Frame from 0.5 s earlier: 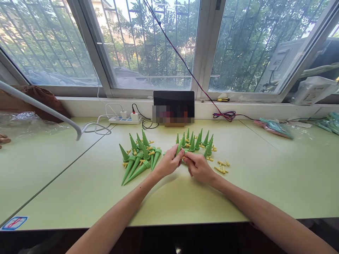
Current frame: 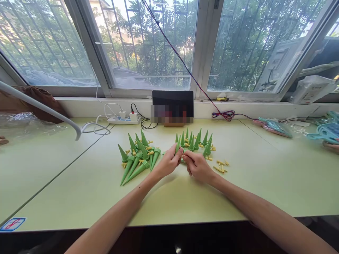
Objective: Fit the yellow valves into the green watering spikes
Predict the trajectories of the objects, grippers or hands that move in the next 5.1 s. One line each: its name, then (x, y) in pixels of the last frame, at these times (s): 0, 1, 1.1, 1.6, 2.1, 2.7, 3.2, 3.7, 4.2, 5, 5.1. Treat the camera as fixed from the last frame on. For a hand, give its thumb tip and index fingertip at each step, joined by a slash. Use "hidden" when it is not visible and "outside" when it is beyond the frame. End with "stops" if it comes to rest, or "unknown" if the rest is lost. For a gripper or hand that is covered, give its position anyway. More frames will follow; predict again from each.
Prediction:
green watering spike: (178, 147) (179, 147) (179, 147) (179, 148) (180, 148) (180, 148) (180, 148) (166, 139) (175, 151) (177, 147) (177, 147)
left hand: (184, 149)/(180, 155) (183, 149)/(180, 156) (184, 150)/(180, 156) (183, 150)/(180, 156) (183, 151)/(180, 156) (183, 151)/(179, 157) (184, 151)/(180, 156) (171, 139)/(172, 142) (183, 151)/(180, 153) (183, 151)/(177, 154) (183, 152)/(177, 155)
right hand: (184, 156)/(186, 164) (183, 156)/(187, 164) (183, 156)/(187, 165) (183, 155)/(188, 164) (183, 155)/(188, 164) (183, 154)/(188, 164) (183, 154)/(185, 163) (178, 168)/(184, 174) (176, 179)/(182, 184) stops

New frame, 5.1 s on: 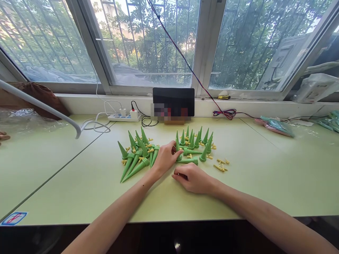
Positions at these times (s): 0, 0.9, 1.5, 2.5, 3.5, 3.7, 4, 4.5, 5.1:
green watering spike: (177, 145) (184, 151) stops
green watering spike: (155, 155) (155, 155) (155, 155) (155, 155) (155, 155) (155, 155) (155, 155) (155, 155) (168, 162)
green watering spike: (151, 156) (151, 156) (151, 156) (161, 155) (161, 155) (161, 155) (162, 155) (162, 158) hidden
green watering spike: (138, 169) (138, 169) (138, 169) hidden (153, 163) (144, 172) stops
left hand: (183, 150)/(177, 153) (187, 157)/(184, 146) (179, 148)/(178, 154) (158, 163)/(159, 157) (150, 162)/(153, 157) (149, 159)/(149, 154) (158, 152)/(156, 152) (164, 157)/(162, 152) (169, 153)/(166, 152)
right hand: (175, 176)/(183, 182) (176, 176)/(182, 183) (180, 169)/(183, 176) (178, 170)/(180, 176) stops

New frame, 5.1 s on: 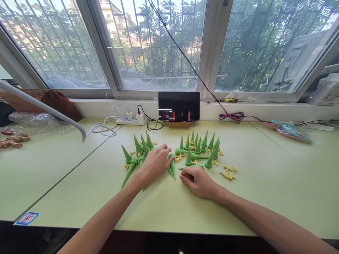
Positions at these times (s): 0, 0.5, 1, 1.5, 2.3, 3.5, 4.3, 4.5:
green watering spike: (173, 167) (172, 163) (172, 151) (172, 150) (170, 148) (173, 160) (171, 153) (170, 152)
bunch of yellow valves: (228, 173) (228, 173) (228, 173) (228, 173) (215, 182) (174, 176) (169, 162) (171, 162)
left hand: (174, 157)/(171, 156) (175, 153)/(174, 155) (174, 145)/(177, 144) (172, 142)/(173, 141) (169, 140)/(169, 140) (177, 151)/(177, 154) (172, 143)/(172, 144) (172, 142)/(172, 144)
right hand: (184, 177)/(185, 182) (183, 177)/(185, 183) (184, 182)/(194, 190) (231, 172)/(230, 163) (225, 187)/(212, 182) (183, 182)/(171, 178) (178, 165)/(169, 158) (180, 165)/(171, 158)

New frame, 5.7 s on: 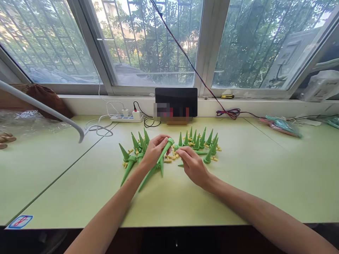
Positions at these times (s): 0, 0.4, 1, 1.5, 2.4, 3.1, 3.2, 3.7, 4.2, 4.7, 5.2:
green watering spike: (166, 149) (168, 155) (168, 154) (170, 156) (173, 158) (169, 160) (169, 160) (170, 161) (170, 162) (171, 161) (173, 160)
left hand: (171, 139)/(172, 140) (176, 144)/(174, 147) (175, 141)/(174, 146) (176, 144)/(175, 148) (179, 146)/(174, 151) (179, 146)/(173, 153) (179, 146)/(173, 153) (179, 146)/(175, 153) (178, 145)/(175, 153) (178, 144)/(173, 153) (178, 144)/(171, 155)
right hand: (185, 156)/(174, 154) (183, 156)/(172, 154) (183, 153)/(179, 154) (183, 153)/(178, 154) (182, 152)/(178, 154) (181, 155)/(175, 155) (181, 155)/(176, 156) (180, 156)/(180, 162) (180, 155)/(181, 163) (181, 154)/(183, 162) (178, 155)/(179, 159)

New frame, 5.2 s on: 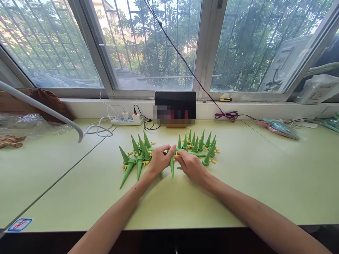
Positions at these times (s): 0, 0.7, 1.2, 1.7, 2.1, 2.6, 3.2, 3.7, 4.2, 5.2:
green watering spike: (172, 162) (171, 164) (171, 166) (171, 163) (172, 160) (176, 156) stops
left hand: (177, 146)/(170, 157) (177, 148)/(169, 158) (178, 148)/(170, 159) (176, 146)/(169, 157) (174, 143)/(172, 152) (178, 147)/(176, 148) (179, 149)/(176, 149) (179, 149)/(177, 148) (179, 150)/(177, 148) (179, 148)/(176, 151)

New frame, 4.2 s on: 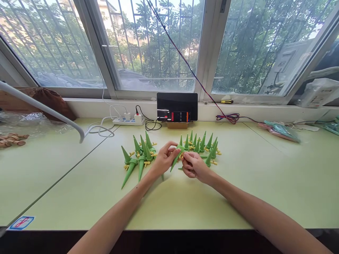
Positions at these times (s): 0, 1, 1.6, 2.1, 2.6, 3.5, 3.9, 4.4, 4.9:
left hand: (181, 150)/(179, 148) (181, 149)/(178, 152) (181, 148)/(178, 153) (181, 148)/(177, 152) (180, 148)/(178, 153) (181, 149)/(178, 153) (181, 149)/(179, 149) (178, 149)/(174, 151) (178, 153)/(172, 155)
right hand: (183, 152)/(185, 160) (181, 154)/(185, 161) (182, 156)/(183, 163) (181, 153)/(184, 163) (181, 155)/(183, 164) (180, 155)/(184, 163) (181, 155)/(182, 164) (180, 156)/(183, 166) (181, 162)/(180, 167)

